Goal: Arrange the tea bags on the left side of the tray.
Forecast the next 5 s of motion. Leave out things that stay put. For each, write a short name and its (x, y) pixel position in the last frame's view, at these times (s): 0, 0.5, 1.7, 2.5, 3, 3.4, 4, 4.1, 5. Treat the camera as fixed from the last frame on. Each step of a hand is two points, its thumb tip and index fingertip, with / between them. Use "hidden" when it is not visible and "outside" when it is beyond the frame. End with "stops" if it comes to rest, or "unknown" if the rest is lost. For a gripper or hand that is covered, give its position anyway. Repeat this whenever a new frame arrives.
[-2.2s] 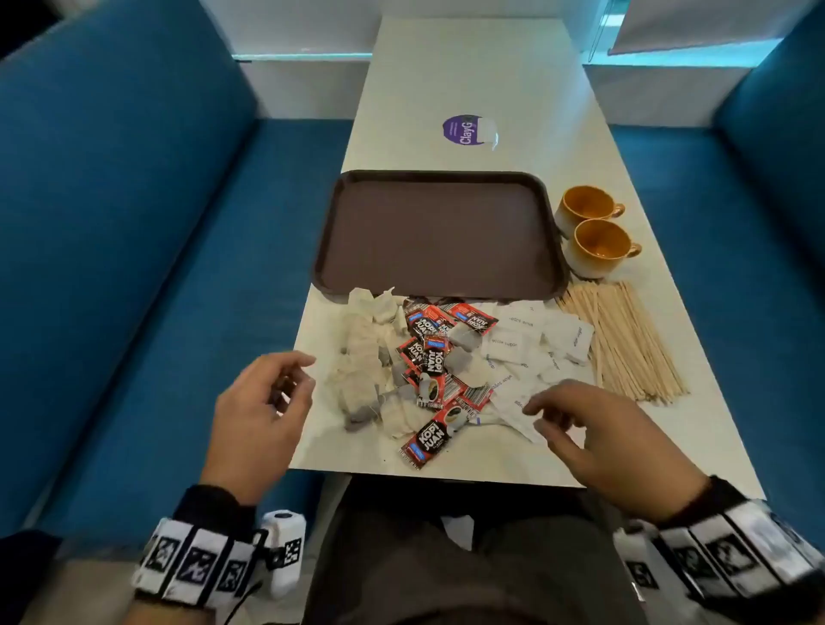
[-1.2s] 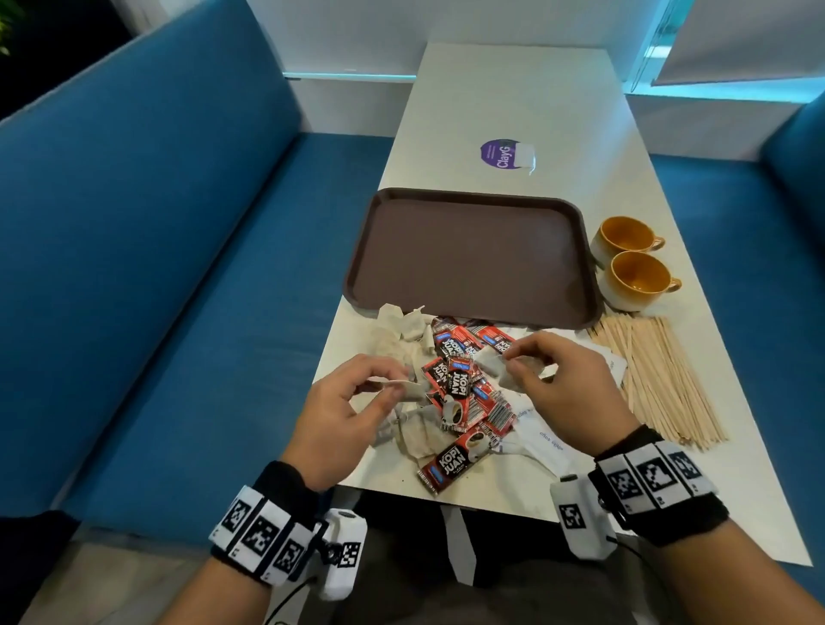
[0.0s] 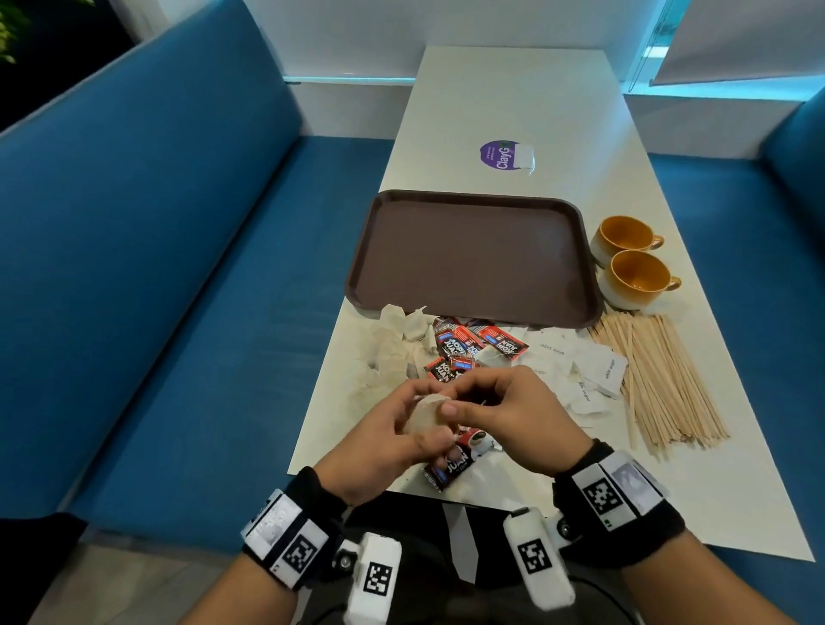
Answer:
bunch of tea bags: (427, 414) (347, 411) (356, 410) (376, 423) (358, 413) (359, 415) (359, 416) (359, 416) (372, 417)
left hand: (456, 434)/(451, 390) (368, 403)/(367, 412) (376, 431)/(379, 400) (401, 425)/(410, 413) (382, 435)/(392, 404) (382, 432)/(391, 404) (382, 431)/(391, 404) (382, 430)/(391, 403) (398, 437)/(404, 406)
right hand: (445, 408)/(443, 402) (440, 417)/(437, 405) (462, 361)/(458, 351) (453, 426)/(455, 420) (470, 452)/(462, 448) (436, 462)/(430, 461) (438, 458)/(434, 448) (439, 454)/(435, 450) (469, 373)/(465, 376)

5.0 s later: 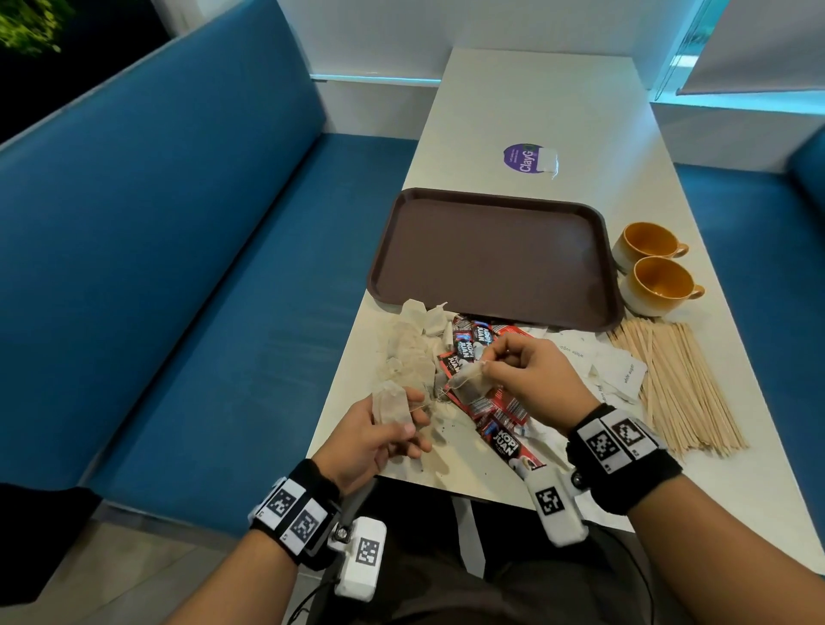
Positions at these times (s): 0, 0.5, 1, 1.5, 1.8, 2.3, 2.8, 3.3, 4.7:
bunch of tea bags: (392, 407) (435, 424) (408, 415) (371, 406) (370, 409) (371, 407) (362, 399) (359, 401) (353, 394)
left hand: (418, 427)/(423, 399) (427, 374)/(485, 419) (440, 441)/(441, 411) (395, 406)/(396, 392) (386, 395)/(394, 385) (389, 380)/(397, 383) (383, 388)/(389, 377) (387, 406)/(382, 377) (369, 392)/(373, 374)
right hand: (489, 369)/(486, 371) (454, 400)/(451, 403) (500, 347)/(497, 344) (490, 374)/(493, 347) (518, 348)/(514, 341) (427, 357)/(430, 348) (416, 374)/(397, 366) (422, 391)/(419, 384) (418, 362)/(420, 352)

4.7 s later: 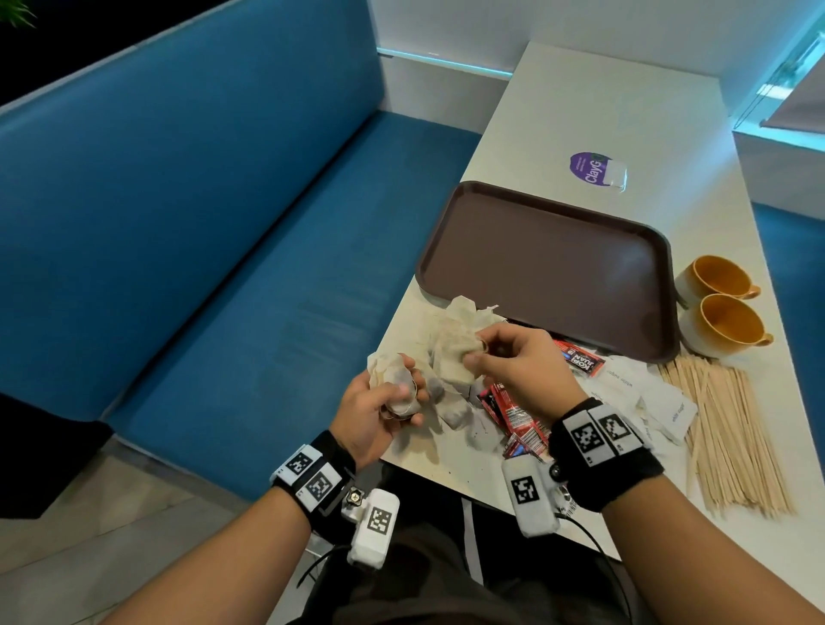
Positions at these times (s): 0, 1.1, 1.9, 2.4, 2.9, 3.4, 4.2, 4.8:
left hand: (411, 384)/(415, 366) (405, 381)/(404, 361) (412, 377)/(409, 365) (405, 361)/(413, 364) (422, 374)/(428, 366) (421, 385)/(421, 366) (421, 385)/(420, 366) (390, 355)/(433, 366)
right hand: (466, 363)/(469, 353) (431, 380)/(442, 380) (452, 424)/(458, 394) (469, 392)/(477, 389) (415, 391)/(425, 388) (451, 388)/(465, 365) (453, 360)/(442, 358) (421, 380)/(423, 378)

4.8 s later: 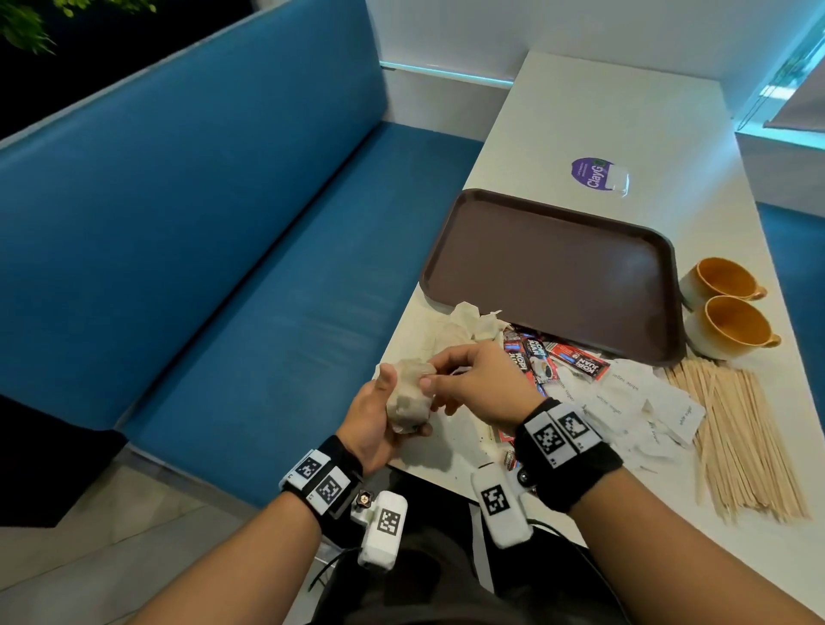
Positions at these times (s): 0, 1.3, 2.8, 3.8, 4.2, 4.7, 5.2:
bunch of tea bags: (409, 393) (401, 347) (420, 320) stops
white tea bag: hidden (488, 330) (572, 506) (551, 379) (523, 220) (467, 221) (473, 196)
left hand: (394, 361)/(437, 372) (429, 344)/(426, 340) (444, 319)/(442, 325) (445, 321)/(440, 323) (451, 326)/(445, 326) (451, 328)/(436, 324) (452, 340)/(439, 319)
right hand: (425, 385)/(427, 383) (501, 323)/(502, 328) (564, 510)/(569, 512) (545, 377)/(551, 382) (527, 213)/(529, 211) (471, 212)/(472, 214) (481, 185)/(481, 187)

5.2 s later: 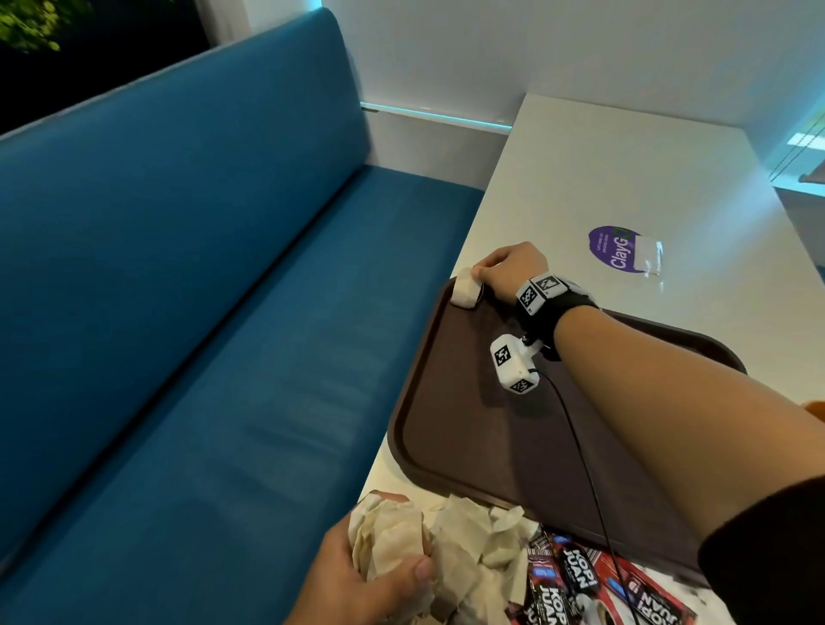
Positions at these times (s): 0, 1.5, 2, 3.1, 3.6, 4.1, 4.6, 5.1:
bunch of tea bags: (389, 544) (394, 573) (378, 531) (382, 504) (382, 505) (378, 518) outside (363, 581)
white tea bag: (465, 290) (475, 326) (475, 326) hidden hidden hidden hidden hidden
white tea bag: hidden (457, 601) (471, 540) (464, 296) stops
white tea bag: hidden hidden hidden hidden hidden hidden outside (468, 519)
left hand: (434, 590)/(414, 520) (414, 558)/(438, 554) (410, 544)/(394, 540) (417, 523)/(397, 511) (422, 522)/(399, 507) (418, 538)/(403, 524) outside (409, 624)/(408, 585)
right hand: (477, 272)/(477, 274) (460, 588)/(466, 585) (489, 528)/(484, 501) (471, 278)/(474, 276) (460, 310)/(465, 295) (473, 352)/(469, 347) (442, 609)/(444, 600) (492, 488)/(493, 490)

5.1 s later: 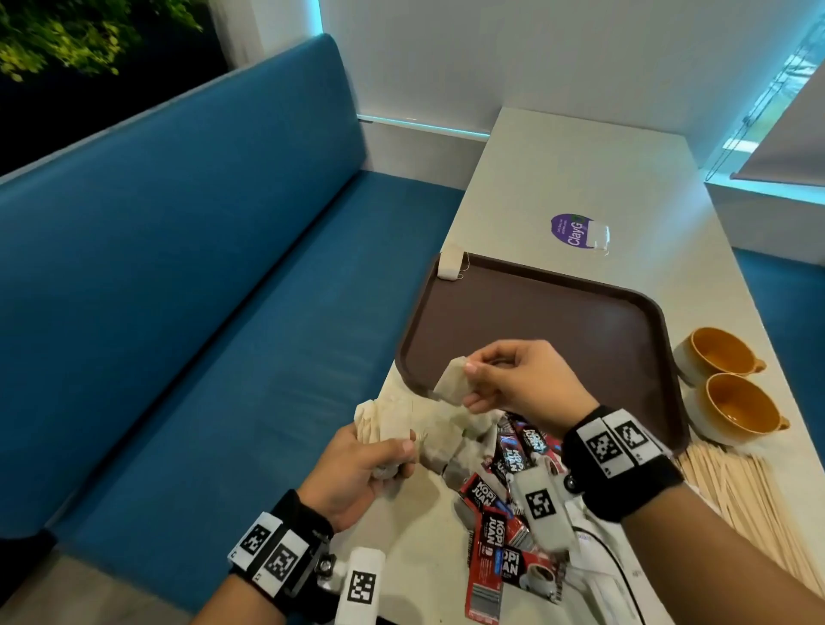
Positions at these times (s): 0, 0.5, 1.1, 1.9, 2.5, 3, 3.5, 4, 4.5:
white tea bag: (452, 381) (456, 277) (445, 271) (444, 267) (444, 269) (444, 269) (444, 269) (444, 269) hidden
white tea bag: hidden hidden hidden hidden hidden (407, 417) (433, 393) (451, 308) (442, 277)
left hand: (417, 449)/(414, 440) (421, 435)/(415, 431) (423, 442)/(414, 433) (421, 438)/(410, 430) (407, 440)/(413, 425) (420, 448)/(417, 431) (400, 411)/(408, 424) (404, 411)/(412, 430) (406, 411)/(409, 436)
right hand: (469, 369)/(470, 375) (464, 266)/(463, 272) (449, 270)/(454, 265) (451, 280)/(454, 274) (435, 356)/(435, 352) (410, 419)/(415, 408) (444, 382)/(439, 374) (459, 297)/(457, 297) (449, 267)/(448, 269)

